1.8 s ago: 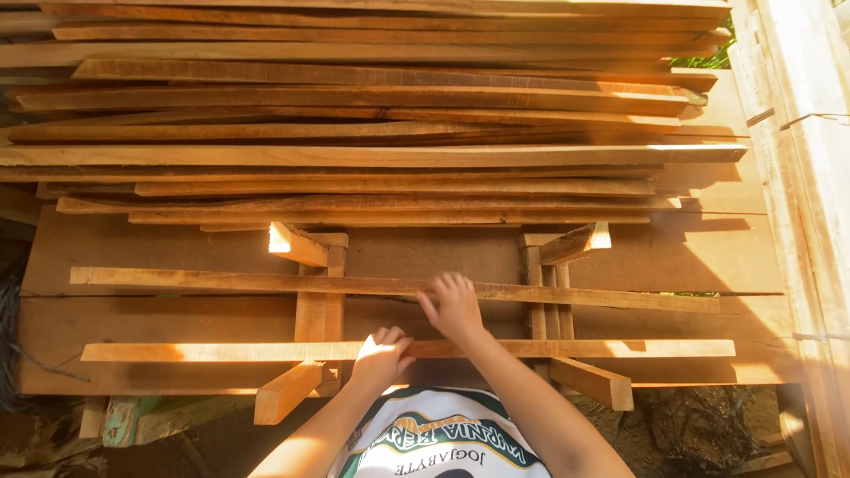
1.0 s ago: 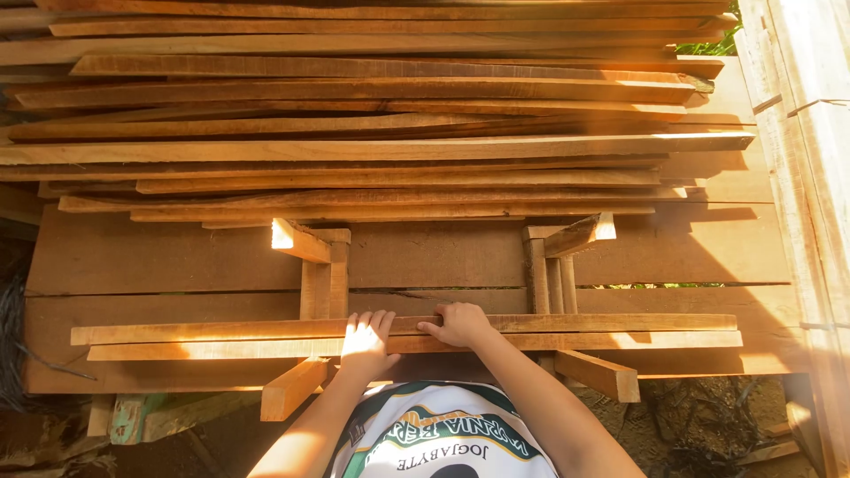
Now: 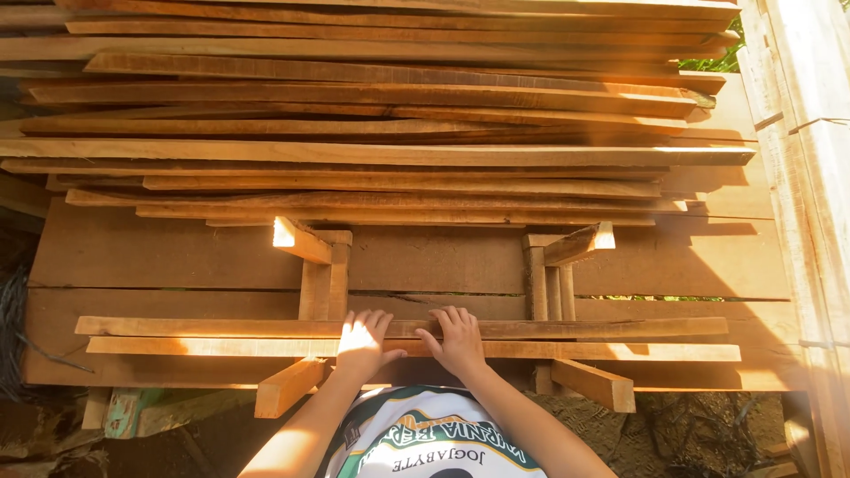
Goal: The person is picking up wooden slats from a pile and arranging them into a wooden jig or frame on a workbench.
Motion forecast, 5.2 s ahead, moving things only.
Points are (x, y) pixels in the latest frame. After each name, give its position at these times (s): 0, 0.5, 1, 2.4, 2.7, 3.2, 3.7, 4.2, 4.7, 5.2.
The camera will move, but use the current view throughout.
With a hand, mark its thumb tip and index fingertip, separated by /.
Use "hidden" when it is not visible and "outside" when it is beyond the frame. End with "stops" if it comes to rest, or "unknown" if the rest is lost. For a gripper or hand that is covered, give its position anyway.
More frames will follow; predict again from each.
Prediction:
brownish wooden slat: (404, 329) (403, 328) (412, 327) (416, 285) (416, 273) stops
orange wooden slat: (413, 349) (412, 347) (423, 344) (425, 302) (426, 290) stops
saw-marked wooden slat: (365, 93) (365, 93) (365, 93) (365, 93) (365, 93) (374, 94) (385, 129) (416, 253) (413, 335) (429, 346)
left hand: (404, 353)/(388, 314) (404, 353)/(387, 322) (408, 362)/(402, 316) (404, 313)/(406, 275) (412, 287)/(413, 259) (362, 105)/(341, 78) (363, 136)/(359, 115) (443, 274)/(415, 267) (418, 350)/(412, 328) (416, 347)/(405, 338)
right hand: (417, 335)/(432, 316) (427, 363)/(433, 323) (439, 360)/(444, 321) (440, 315)/(442, 273) (430, 290)/(434, 250) (449, 104)/(466, 68) (506, 139)/(512, 124) (479, 242)/(501, 242) (449, 350)/(459, 328) (451, 351)/(460, 337)

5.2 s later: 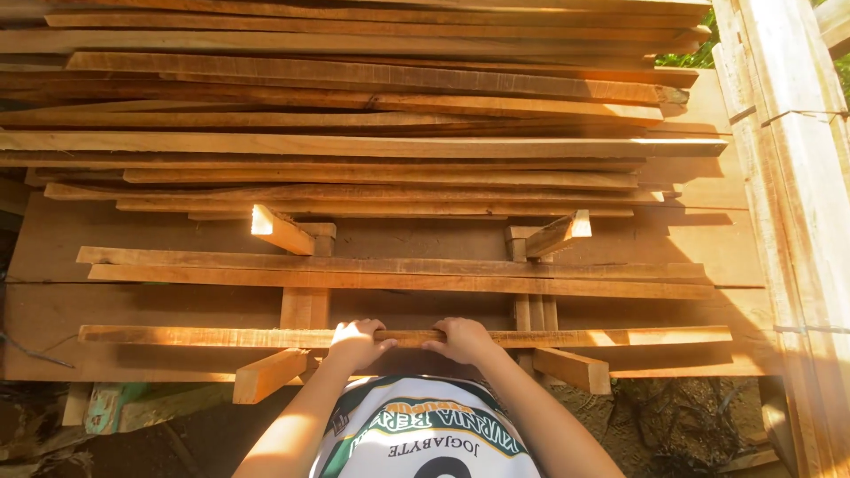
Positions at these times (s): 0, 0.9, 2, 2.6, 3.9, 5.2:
wooden slat with tapered ends: (381, 74) (381, 74) (381, 74) (382, 87) (395, 307) (402, 319)
left hand: (391, 339)/(381, 331) (385, 353)/(382, 329) (411, 166)/(400, 153) (367, 96)/(354, 68) (384, 321)/(386, 297) (384, 349)/(381, 307)
right hand: (425, 342)/(436, 330) (433, 350)/(447, 331) (444, 154)/(452, 144) (462, 93)/(480, 65) (424, 323)/(437, 309) (416, 322)/(433, 314)

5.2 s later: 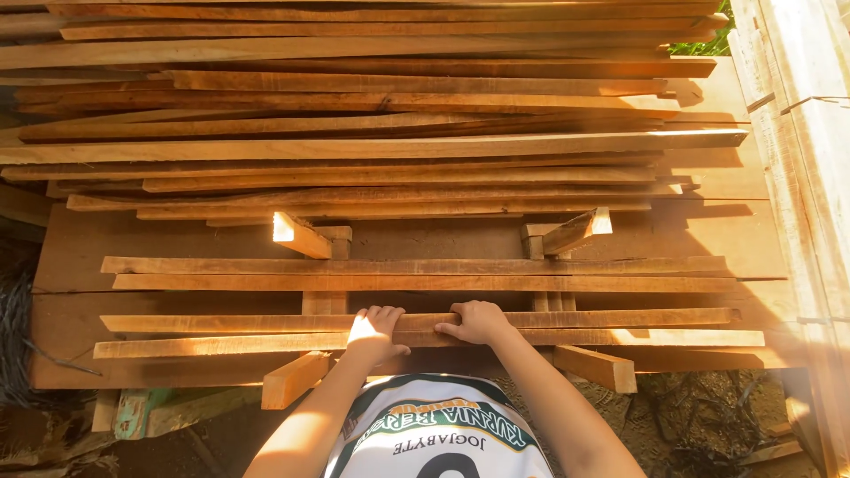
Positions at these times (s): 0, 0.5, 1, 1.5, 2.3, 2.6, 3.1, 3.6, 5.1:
brownish wooden slat: (414, 267) (414, 267) (414, 267) (414, 267) (414, 267) (414, 267) (408, 275) (408, 283) (412, 273)
orange wooden slat: (424, 283) (424, 283) (424, 283) (424, 283) (424, 283) (424, 283) (416, 288) (414, 295) (407, 249)
left hand: (406, 352)/(401, 310) (405, 351)/(395, 313) (406, 351)/(396, 306) (400, 353)/(393, 315) (402, 351)/(397, 309) (398, 352)/(403, 317) (390, 343)/(400, 319) (397, 342)/(405, 322) (410, 344)/(405, 304)
right hand: (438, 325)/(454, 316) (440, 326)/(456, 313) (437, 320)/(448, 304) (427, 328)/(453, 319) (427, 326)/(456, 323) (425, 298)/(438, 292) (415, 288)/(430, 266) (415, 298)/(432, 280) (418, 295)/(435, 276)

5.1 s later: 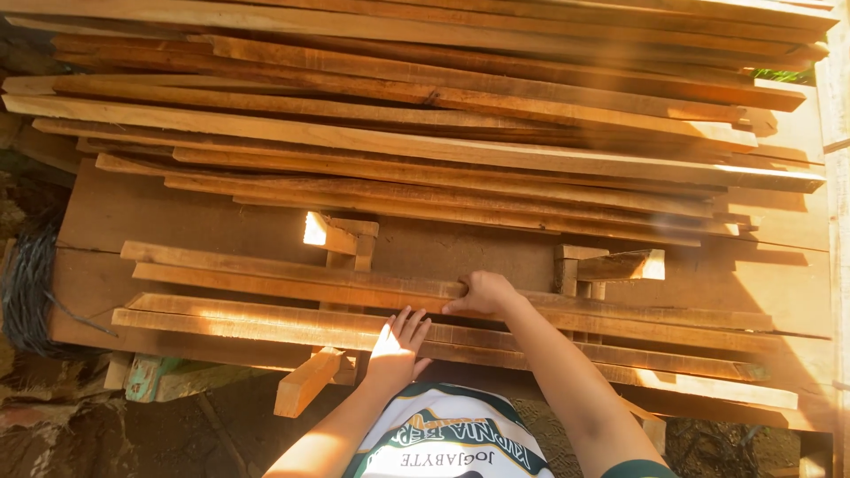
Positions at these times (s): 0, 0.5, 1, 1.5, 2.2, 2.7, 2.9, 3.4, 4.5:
brownish wooden slat: (441, 288) (442, 274) (435, 325) stops
left hand: (429, 362)/(430, 321) (421, 364)/(431, 320) (425, 338)/(409, 303) (421, 325)/(411, 299) (425, 343)/(411, 305) (428, 339)/(413, 305) (430, 339)/(413, 306) (430, 347)/(412, 308) (414, 364)/(417, 304)
right hand: (445, 315)/(463, 293) (450, 292)/(467, 274) (446, 339)/(463, 319) (452, 324)/(471, 317) (449, 331)/(471, 318) (456, 323)/(473, 311) (452, 326)/(477, 319) (456, 292)/(469, 275) (446, 313)/(471, 305)

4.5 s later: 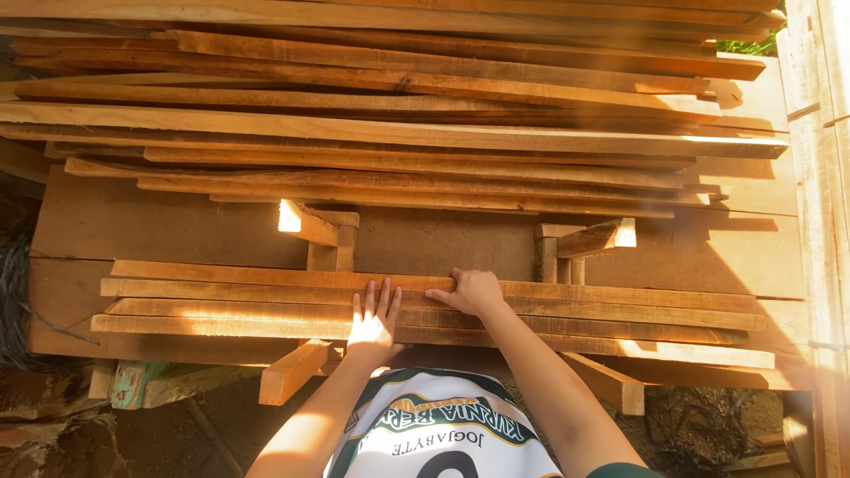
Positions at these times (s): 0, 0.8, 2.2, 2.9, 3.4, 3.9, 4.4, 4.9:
right hand: (428, 294)/(454, 285) (451, 356)/(453, 285) (449, 356)/(449, 286) (451, 353)/(449, 284) (452, 354)/(449, 284) (452, 355)/(450, 285) (450, 359)/(449, 287) (451, 350)/(468, 304)

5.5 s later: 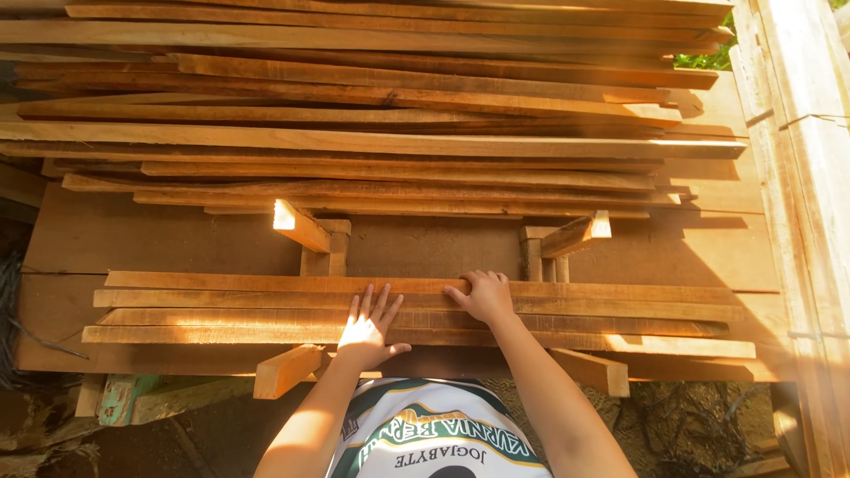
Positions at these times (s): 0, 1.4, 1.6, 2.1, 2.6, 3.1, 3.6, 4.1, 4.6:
long pale wooden slat: (373, 142) (373, 142) (373, 142) (373, 142) (373, 142) (373, 142) (373, 142) (392, 148) (453, 161)
left hand: (410, 348)/(399, 298) (409, 317)/(393, 277) (410, 319)/(391, 279) (412, 321)/(390, 286) (410, 321)/(390, 287) (410, 318)/(393, 278) (407, 246)/(396, 235) (355, 160)/(353, 140) (388, 171)/(387, 154)
right hand: (449, 289)/(462, 279) (419, 294)/(446, 286) (419, 293)/(446, 284) (419, 296)/(447, 290) (420, 296)/(445, 291) (423, 289)/(448, 285) (457, 212)/(467, 206) (455, 156)/(452, 141) (476, 167)/(497, 168)

